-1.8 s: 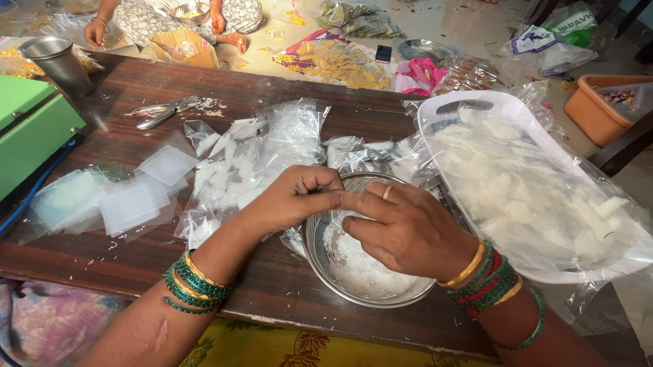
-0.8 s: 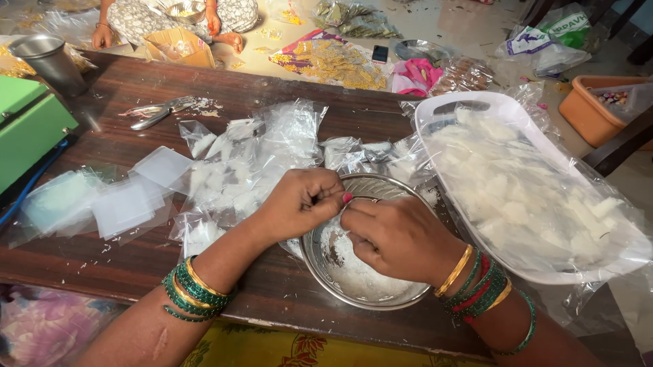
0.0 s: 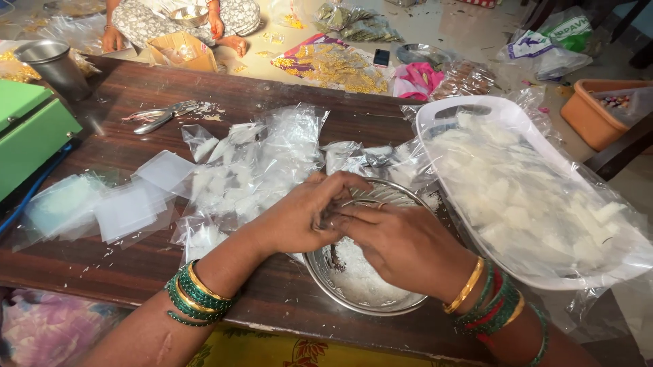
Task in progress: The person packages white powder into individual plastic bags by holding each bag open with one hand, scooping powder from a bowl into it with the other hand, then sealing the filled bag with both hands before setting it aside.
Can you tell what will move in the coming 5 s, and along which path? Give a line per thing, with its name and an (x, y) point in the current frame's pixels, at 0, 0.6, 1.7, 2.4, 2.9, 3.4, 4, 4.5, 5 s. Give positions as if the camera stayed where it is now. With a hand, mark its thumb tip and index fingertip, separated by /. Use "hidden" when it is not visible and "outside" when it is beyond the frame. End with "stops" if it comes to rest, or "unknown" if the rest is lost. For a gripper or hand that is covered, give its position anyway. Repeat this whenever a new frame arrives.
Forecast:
left hand: (342, 234)/(363, 184) (337, 230)/(357, 198) (343, 233)/(359, 199) (349, 237)/(354, 194) (344, 235)/(358, 194) (342, 232)/(359, 191) (340, 234)/(361, 192) (341, 232)/(356, 189) (349, 232)/(350, 201)
right hand: (368, 242)/(336, 224) (387, 227)/(375, 225) (373, 242)/(368, 226) (365, 220)/(348, 201) (370, 223)/(354, 202) (359, 280)/(344, 257) (377, 218)/(375, 212) (379, 208)/(353, 196) (371, 213)/(369, 200)

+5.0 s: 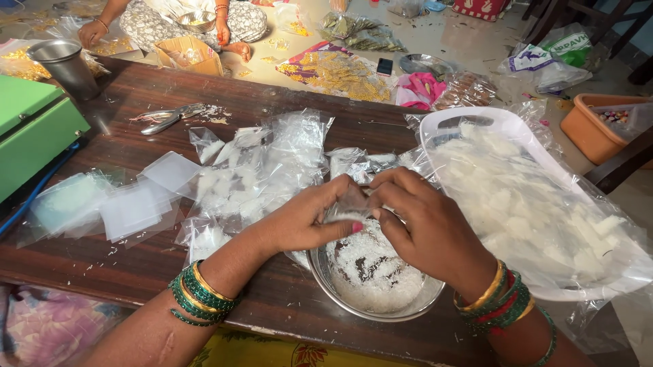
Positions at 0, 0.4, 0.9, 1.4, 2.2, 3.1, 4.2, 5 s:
small clear plastic bag: (351, 209) (362, 211) (362, 208) (379, 200) (395, 170) (391, 185) stops
small clear plastic bag: hidden hidden hidden hidden hidden hidden (201, 183) (297, 154)
left hand: (354, 234)/(356, 204) (352, 212)/(359, 196) (349, 216)/(353, 188) (349, 212)/(354, 196) (249, 119)/(234, 114) (165, 182)/(149, 176) (208, 178)/(194, 168) (288, 142)/(283, 137)
right hand: (378, 216)/(377, 204) (386, 213)/(386, 208) (364, 222)/(374, 218) (404, 191)/(407, 192) (428, 171)/(405, 156) (412, 174)/(401, 154) (421, 176)/(411, 171) (386, 202)/(390, 159)

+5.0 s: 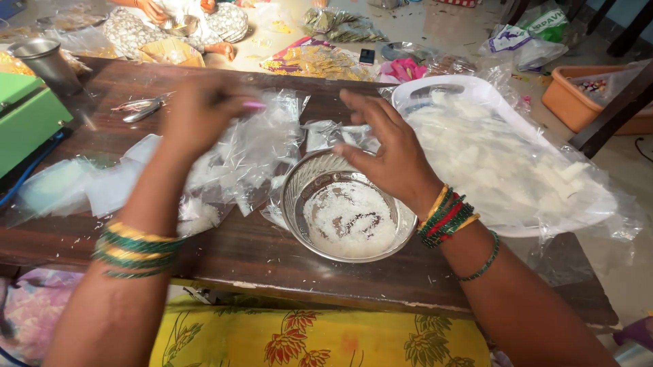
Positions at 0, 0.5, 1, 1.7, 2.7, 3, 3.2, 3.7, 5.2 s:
small clear plastic bag: (263, 114) (341, 134) (346, 138) (341, 148) (337, 160) (329, 161) (330, 157) (326, 161) (340, 153)
left hand: (253, 101)/(249, 98) (333, 131)/(326, 134) (337, 132)/(324, 138) (342, 150)/(334, 143) (335, 150)/(331, 156) (327, 149)/(327, 155) (325, 149)/(329, 155) (328, 145)/(326, 151) (339, 172)/(352, 142)
right hand: (342, 144)/(342, 102) (350, 149)/(348, 142) (353, 137)/(370, 144) (339, 134)/(353, 145) (346, 149)/(342, 142) (344, 171)/(341, 159) (336, 173)/(341, 158) (332, 184)/(335, 168) (369, 156)/(366, 154)

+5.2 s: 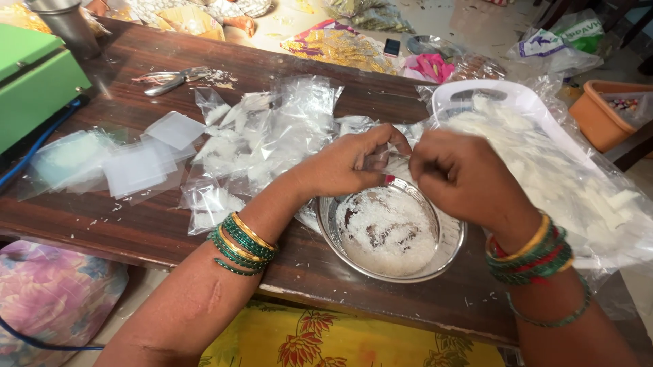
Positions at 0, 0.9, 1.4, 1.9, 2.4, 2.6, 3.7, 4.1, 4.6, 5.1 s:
small clear plastic bag: (390, 163) (383, 161) (383, 163) (379, 158) (377, 145) (377, 148) (389, 142) (386, 144) (393, 168) (272, 190)
left hand: (386, 183)/(405, 153) (390, 184)/(404, 154) (387, 186)/(400, 155) (392, 179)/(406, 148) (395, 147)/(404, 141) (395, 167)/(404, 141) (385, 124)/(410, 141) (375, 114)/(415, 115) (387, 157)/(393, 138) (253, 182)/(261, 174)
right hand: (428, 172)/(425, 169) (399, 268)/(386, 258) (406, 167)/(408, 155) (429, 155)/(423, 148) (382, 264)/(373, 255) (384, 261)/(379, 255) (423, 161)/(412, 117) (394, 158)/(434, 119) (397, 152)/(404, 158) (407, 146)/(418, 155)

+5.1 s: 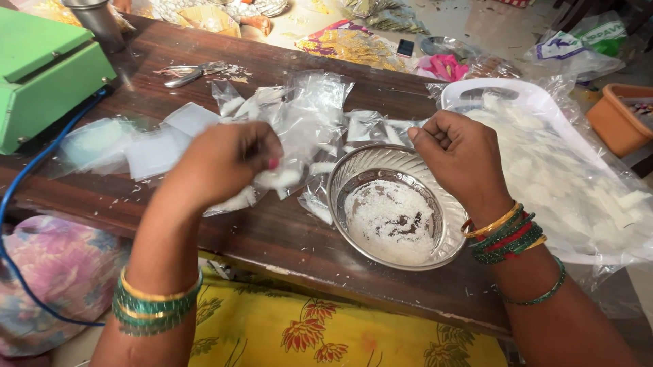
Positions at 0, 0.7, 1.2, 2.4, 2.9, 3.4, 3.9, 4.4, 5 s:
small clear plastic bag: (283, 171) (321, 202) stops
small clear plastic bag: hidden hidden (203, 117) (402, 126) (403, 131) (400, 139) (396, 141) (389, 160) (388, 154)
left hand: (265, 164)/(273, 157) (183, 118)/(175, 110) (199, 119)/(183, 113) (391, 124)/(387, 131) (386, 142)/(389, 138) (392, 136)/(372, 139) (386, 144)/(389, 143) (384, 157)/(386, 151) (398, 180)/(414, 109)
right hand: (412, 133)/(423, 144) (404, 138)/(419, 145) (404, 141)/(420, 149) (408, 140)/(411, 145) (423, 136)/(423, 138) (403, 143)/(399, 95) (409, 151)/(408, 146) (391, 198)/(398, 185) (402, 172)/(375, 147)

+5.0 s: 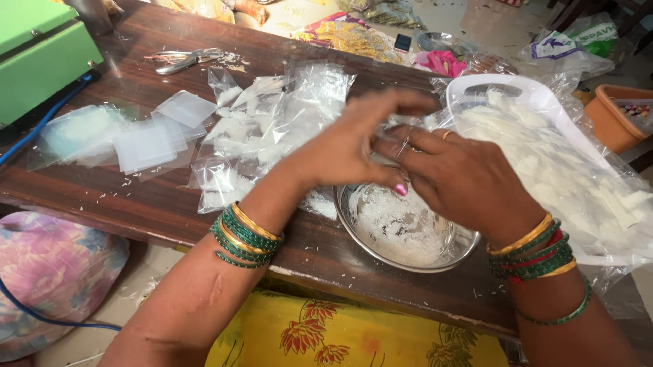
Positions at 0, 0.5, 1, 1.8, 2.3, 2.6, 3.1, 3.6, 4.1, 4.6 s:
left hand: (403, 179)/(426, 102) (390, 172)/(411, 131) (393, 171)/(398, 149) stops
right hand: (407, 170)/(378, 143) (415, 176)/(392, 157) (436, 154)/(406, 144) (419, 224)/(422, 211) (386, 228)/(372, 208) (404, 242)/(398, 219) (399, 249)/(384, 241) (425, 158)/(424, 144) (440, 145)/(440, 141) (396, 238)/(385, 231)

